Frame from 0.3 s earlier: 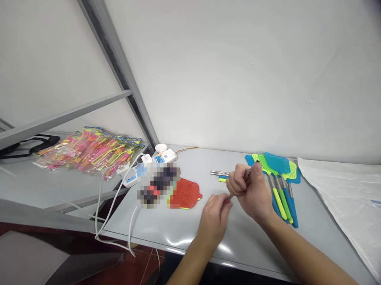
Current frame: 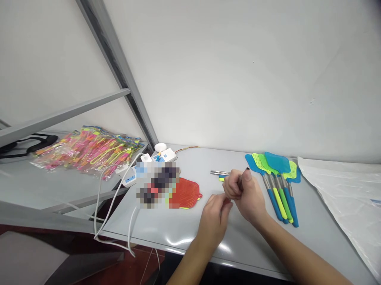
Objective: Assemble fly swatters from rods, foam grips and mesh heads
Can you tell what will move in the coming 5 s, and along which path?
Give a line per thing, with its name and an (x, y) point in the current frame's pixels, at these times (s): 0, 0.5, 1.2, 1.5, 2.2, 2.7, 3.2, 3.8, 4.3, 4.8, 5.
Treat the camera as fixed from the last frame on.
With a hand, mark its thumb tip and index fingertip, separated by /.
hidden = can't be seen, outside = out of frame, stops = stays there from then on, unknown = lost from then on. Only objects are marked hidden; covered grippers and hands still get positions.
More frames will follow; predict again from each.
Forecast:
telescopic metal rod: (240, 182) (236, 185) (217, 185) (207, 185) (175, 206) (233, 205) (239, 205) (238, 206) (245, 216) (244, 217) (238, 212)
red foam grip: (227, 202) (229, 202) (223, 211) (209, 222) (178, 246) (215, 243) (219, 238) (216, 240) (215, 256) (219, 268) (212, 264)
red mesh swatter head: (185, 192) (185, 192) (185, 192) (185, 192) (186, 195) (257, 174) (264, 180) (261, 181) (269, 183) (268, 183) (259, 181)
left hand: (227, 204)/(232, 203) (230, 206)/(234, 208) (226, 213)/(228, 221) (209, 210)/(214, 220) (174, 207)/(181, 225) (227, 210)/(235, 221) (236, 211)/(241, 221) (234, 211)/(239, 223) (239, 221)/(245, 238) (240, 220)/(244, 240) (238, 218)/(235, 235)
right hand: (244, 170)/(239, 194) (236, 170)/(235, 194) (242, 168)/(242, 203) (207, 167)/(206, 190) (190, 186)/(197, 187) (268, 178)/(265, 178) (275, 187)/(272, 187) (269, 187)/(268, 185) (267, 193)/(272, 206) (266, 192)/(271, 207) (258, 190)/(264, 206)

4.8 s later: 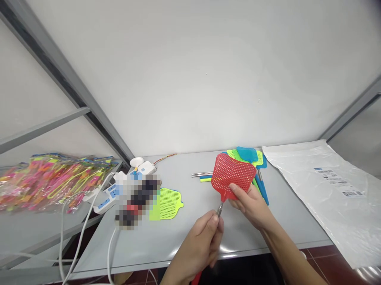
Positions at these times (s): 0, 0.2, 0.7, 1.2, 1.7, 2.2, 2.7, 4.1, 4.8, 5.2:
telescopic metal rod: (220, 211) (214, 208) (215, 199) (216, 191) (228, 178) (246, 172) (256, 163) (257, 173) (262, 184) (261, 181)
red foam grip: (201, 265) (195, 263) (197, 270) (189, 276) (178, 280) hidden hidden (192, 215) (195, 215) (183, 215)
red mesh swatter head: (233, 175) (227, 175) (220, 181) (232, 151) (257, 125) (290, 108) (311, 93) hidden hidden hidden
left hand: (216, 214)/(221, 231) (214, 213)/(214, 230) (217, 208)/(219, 221) (212, 215)/(213, 232) (211, 215)/(209, 237) (214, 224)/(212, 243) (213, 224)/(208, 241) (191, 204)/(188, 221) (195, 206)/(197, 215) (183, 210)/(185, 218)
right hand: (232, 183)/(238, 195) (226, 183)/(234, 196) (221, 190)/(228, 202) (226, 168)/(228, 181) (233, 158)/(230, 168) (253, 152)/(249, 162) (253, 159)/(251, 173) (233, 183)/(227, 189) (260, 164)/(240, 165) (249, 167)/(228, 168)

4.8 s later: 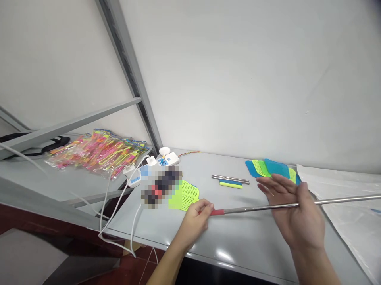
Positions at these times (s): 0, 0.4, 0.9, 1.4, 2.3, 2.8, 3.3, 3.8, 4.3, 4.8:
telescopic metal rod: (304, 204) (301, 201) (273, 207) (246, 208) (250, 194) (293, 175) (278, 178) (277, 180) (277, 184) (277, 184)
red foam grip: (213, 213) (202, 210) (206, 210) (206, 215) (231, 208) (298, 210) (285, 205) (284, 206) hidden hidden
red mesh swatter head: hidden hidden (376, 203) (304, 199) (283, 177) (290, 151) (273, 160) (272, 162) (270, 166) (270, 166)
left hand: (215, 205)/(215, 214) (203, 205)/(203, 213) (205, 204)/(201, 214) (209, 209)/(204, 219) (230, 205)/(233, 216) (293, 206)/(294, 216) (260, 208)/(259, 218) (259, 208)/(258, 218) (224, 203)/(225, 210) (210, 207)/(212, 213)
right hand: (301, 181)/(275, 176) (286, 182)/(260, 177) (271, 188)/(247, 184) (283, 193)/(260, 185) (310, 198)/(293, 191) (294, 185)/(288, 184) (282, 186)/(279, 186) (282, 190)/(279, 184) (251, 182)/(247, 181) (218, 173)/(220, 176)

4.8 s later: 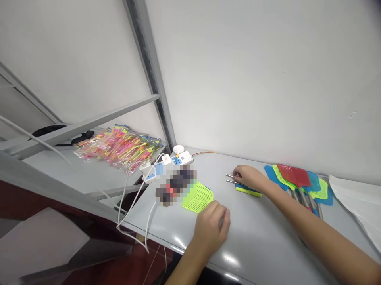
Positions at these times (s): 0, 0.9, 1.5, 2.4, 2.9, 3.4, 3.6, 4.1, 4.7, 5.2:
telescopic metal rod: (240, 180) (327, 207) (315, 215) (283, 202) (276, 198) (270, 200) (268, 199) (266, 203) (252, 197) (242, 192)
lime green foam grip: (248, 192) (248, 199) (238, 213) (240, 215) (241, 217) (241, 217) (241, 217) (246, 217) (245, 219) (225, 234)
left hand: (227, 213)/(228, 220) (247, 202)/(244, 195) (252, 216)/(253, 214) (251, 216)/(252, 213) (252, 218)/(254, 215) (251, 217)/(253, 214) (250, 216)/(252, 216) (250, 219)/(253, 225) (252, 222)/(256, 234) (227, 218)/(236, 232)
right hand: (234, 177)/(236, 179) (339, 197)/(332, 205) (363, 209)/(332, 220) (314, 190)/(291, 218) (306, 174)/(285, 205) (284, 184)/(271, 212) (274, 186)/(264, 211) (266, 189)/(265, 211) (282, 178)/(273, 213) (244, 172)/(246, 199)

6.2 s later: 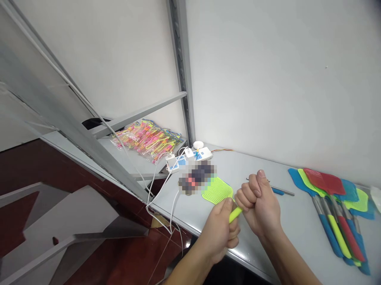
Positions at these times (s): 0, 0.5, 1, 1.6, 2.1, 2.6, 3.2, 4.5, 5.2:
telescopic metal rod: (257, 183) (251, 182) (260, 184) (252, 188) (208, 190) (218, 193) (275, 209) (294, 226) (289, 228)
lime green foam grip: (234, 215) (229, 211) (239, 208) (234, 217) (206, 222) (214, 230) (257, 241) (274, 270) outside
lime green mesh swatter head: (217, 191) (217, 191) (217, 191) (217, 191) (219, 191) (231, 182) (312, 192) (310, 188) (311, 192)
left hand: (231, 194)/(234, 210) (224, 204)/(240, 219) (230, 217)/(223, 232) (229, 213)/(234, 229) (207, 194)/(212, 211) (220, 203)/(222, 210) (273, 214)/(281, 230) (292, 227)/(306, 248) (291, 231)/(295, 255)
right hand: (264, 171)/(258, 196) (255, 164)/(253, 181) (261, 167)/(262, 180) (250, 172)/(250, 185) (223, 186)/(226, 180) (233, 182)/(237, 183) (325, 197)/(320, 190) (323, 195)/(311, 192) (312, 202)/(310, 218)

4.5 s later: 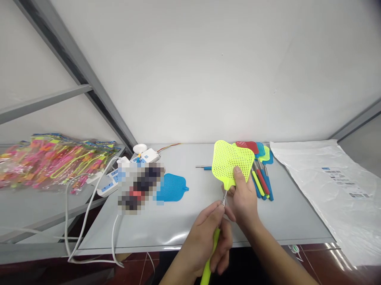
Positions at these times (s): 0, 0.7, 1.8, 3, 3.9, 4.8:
telescopic metal rod: (224, 203) (217, 209) (243, 196) (256, 180) (274, 170) (275, 162)
lime green foam grip: (211, 255) outside (195, 276) (210, 256) hidden hidden
lime green mesh swatter head: (232, 163) (230, 169) (274, 151) (291, 136) (365, 103) (362, 99)
left hand: (222, 205)/(233, 217) (217, 212)/(223, 231) (229, 220)/(228, 240) (239, 204)/(237, 222) (226, 217)/(222, 237) (225, 206)/(225, 223)
right hand: (237, 167)/(232, 167) (227, 178)/(230, 191) (256, 167)/(251, 173) (254, 174)/(249, 189) (269, 166)/(262, 177) (246, 179)/(239, 187)

